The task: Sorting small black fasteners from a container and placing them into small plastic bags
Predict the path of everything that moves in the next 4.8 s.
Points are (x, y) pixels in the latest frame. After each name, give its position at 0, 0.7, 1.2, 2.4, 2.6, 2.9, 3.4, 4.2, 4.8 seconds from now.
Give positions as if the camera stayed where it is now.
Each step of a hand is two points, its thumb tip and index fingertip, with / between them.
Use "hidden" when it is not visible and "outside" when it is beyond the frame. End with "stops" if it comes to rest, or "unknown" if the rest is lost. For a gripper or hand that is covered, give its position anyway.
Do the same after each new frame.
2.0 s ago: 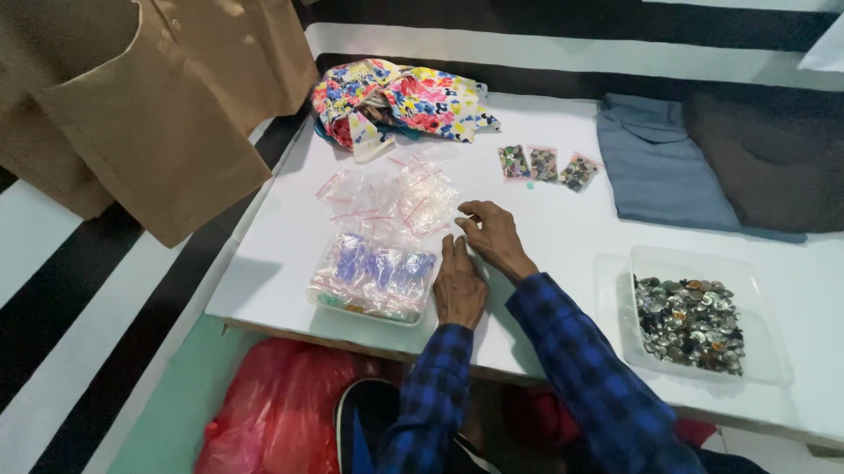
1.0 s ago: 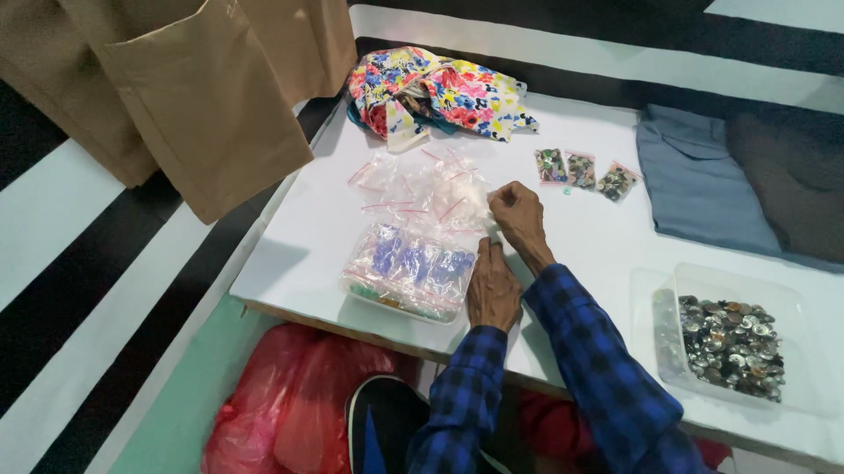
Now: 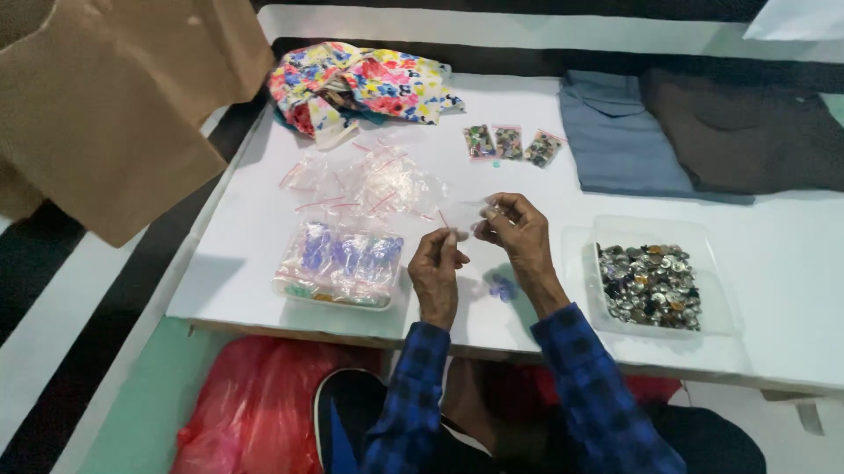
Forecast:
small clear zip bag with red seal: (463, 217) (484, 235) (464, 237) (487, 267) (488, 265) (492, 274) (499, 285) (485, 278) (483, 270)
left hand: (451, 235)/(454, 231) (471, 254)/(466, 253) (484, 255)/(470, 263) (485, 265)/(473, 255) (474, 270)/(473, 250) (489, 282)/(496, 237) (489, 299)/(492, 294) (471, 284)/(470, 275) (475, 277)/(474, 265)
right hand: (487, 210)/(488, 201) (519, 221)/(516, 222) (481, 251)/(504, 222) (512, 269)/(485, 264) (511, 278)/(494, 279) (513, 285)/(502, 286) (516, 304)/(504, 300) (519, 288)/(516, 269) (525, 282)/(525, 274)

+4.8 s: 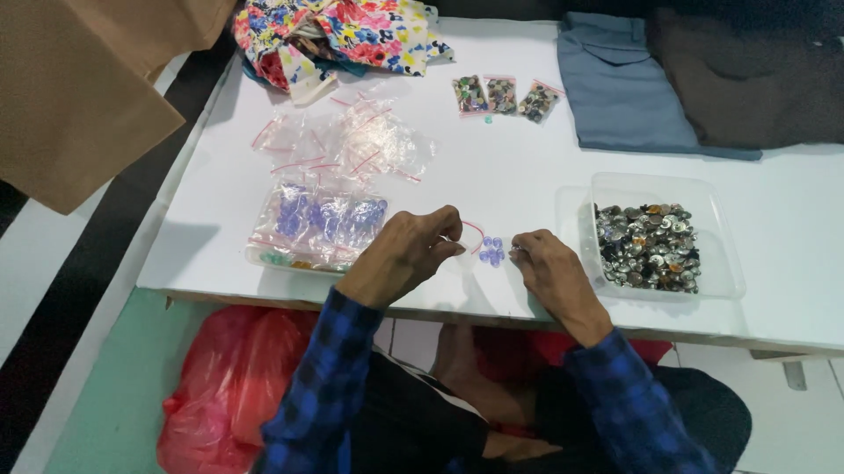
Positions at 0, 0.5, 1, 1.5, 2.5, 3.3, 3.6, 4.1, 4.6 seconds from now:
bunch of small purple buttons: (492, 252) (492, 252) (492, 252) (487, 252) (481, 258) (481, 258) (481, 258) (451, 260) (451, 260)
left hand: (457, 251)/(455, 239) (461, 249)/(458, 238) (445, 244)/(441, 232) (447, 247)/(440, 236) (449, 244)/(447, 237) (438, 246)/(433, 236) (443, 244)/(437, 236) stops
right hand: (513, 253)/(513, 245) (478, 228)/(470, 217) (509, 219)/(500, 209) (498, 249)/(493, 237) (476, 231)/(471, 210) (496, 252)/(483, 240) (502, 255)/(482, 245) (494, 233)/(492, 218) (466, 233)/(455, 217)

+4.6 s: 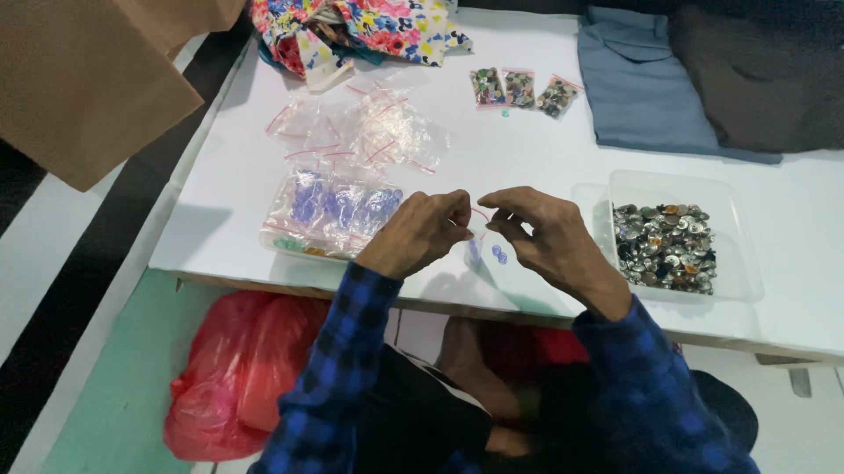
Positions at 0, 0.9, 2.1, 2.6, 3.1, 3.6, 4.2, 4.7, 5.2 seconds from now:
small clear zip bag with red seal: (476, 234) (472, 238) (487, 243) (486, 251) (479, 218) (476, 220) (465, 208) (336, 200) (302, 202)
bunch of small purple buttons: (473, 250) (470, 251) (481, 260) (484, 264) (492, 230) (493, 227) (479, 209) (337, 190) (301, 200)
left hand: (466, 238)/(464, 226) (464, 236)/(460, 227) (479, 232)/(472, 224) (487, 236)/(482, 234) (459, 203)/(452, 210) (454, 211)/(449, 217) (444, 217)/(442, 223) (310, 224)/(325, 243) (277, 225)/(289, 253)
right hand: (492, 222)/(482, 206) (512, 230)/(510, 218) (502, 239)/(492, 203) (495, 230)/(486, 229) (504, 233)/(506, 211) (493, 232)/(496, 215) (493, 209)/(493, 188) (341, 169)/(340, 146) (299, 178)/(294, 160)

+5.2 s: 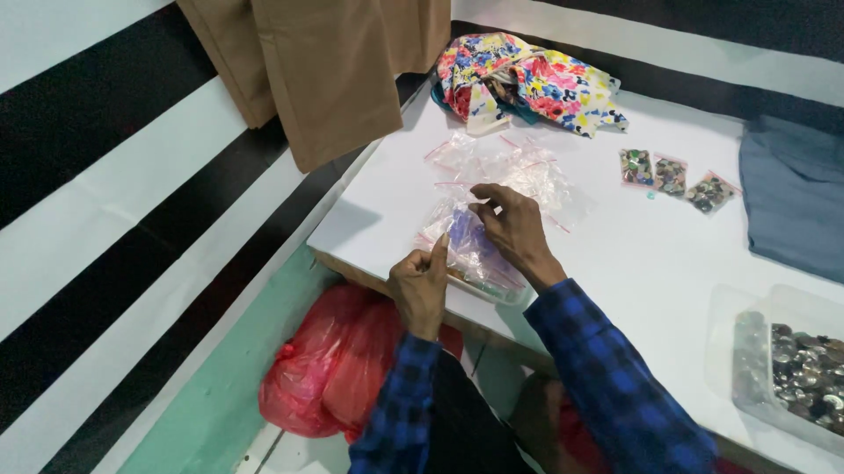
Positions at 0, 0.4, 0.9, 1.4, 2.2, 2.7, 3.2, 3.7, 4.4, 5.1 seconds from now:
left hand: (445, 241)/(444, 268) (471, 244)/(464, 224) (468, 249)/(461, 228) (468, 250)/(464, 227) (470, 250)/(464, 227) (470, 246)/(467, 229) (474, 249)/(472, 236) (477, 253)/(470, 239) (543, 267)/(542, 257) (818, 375)/outside
right hand: (473, 206)/(473, 190) (468, 230)/(453, 208) (467, 239)/(456, 217) (467, 242)/(457, 217) (487, 232)/(467, 213) (491, 227)/(477, 210) (485, 243)/(482, 230) (480, 241)/(481, 229) (550, 243)/(553, 231) outside

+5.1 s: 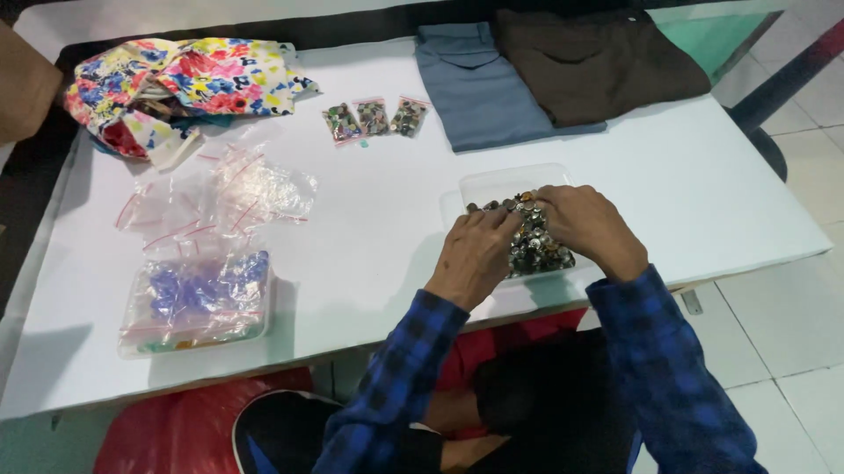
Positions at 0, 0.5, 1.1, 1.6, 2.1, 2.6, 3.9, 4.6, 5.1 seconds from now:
left hand: (505, 240)/(518, 221) (495, 252)/(503, 222) (490, 250)/(509, 198) (488, 259)/(500, 234) (483, 253)/(510, 210) (478, 245)/(496, 215) (492, 223)/(502, 224) (494, 208)/(508, 180) (485, 213)/(495, 212)
right hand: (541, 203)/(534, 200) (534, 211)/(520, 205) (523, 229)/(504, 209) (528, 212)/(518, 192) (523, 209)/(513, 201) (516, 216)/(509, 209) (531, 206)/(522, 193) (502, 238)/(499, 227) (531, 225)/(526, 221)

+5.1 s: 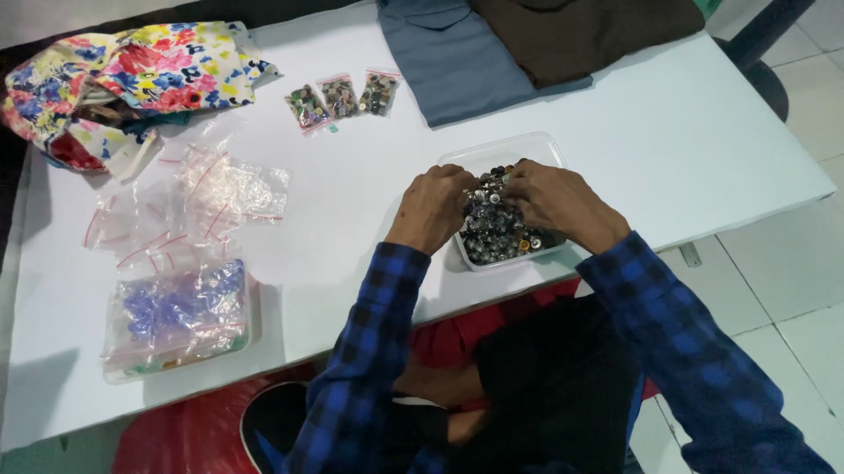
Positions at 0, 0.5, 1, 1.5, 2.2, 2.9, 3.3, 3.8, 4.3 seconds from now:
small dark metallic button: hidden hidden hidden hidden hidden (493, 191) (502, 175) (498, 187) (497, 189)
left hand: (465, 193)/(475, 192) (457, 200)/(475, 194) (457, 210)/(471, 189) (456, 208)/(477, 190) (464, 211)/(481, 192) (488, 207)/(492, 193) (485, 200)/(489, 190) (491, 204)/(497, 181) (492, 197)/(497, 187)
right hand: (514, 202)/(509, 198) (502, 214)/(491, 204) (497, 195)/(486, 181) (492, 182)/(490, 181) (515, 214)/(504, 202) (495, 194)/(492, 192) (508, 179)/(503, 175) (507, 185)/(497, 183) (501, 190)/(493, 195)

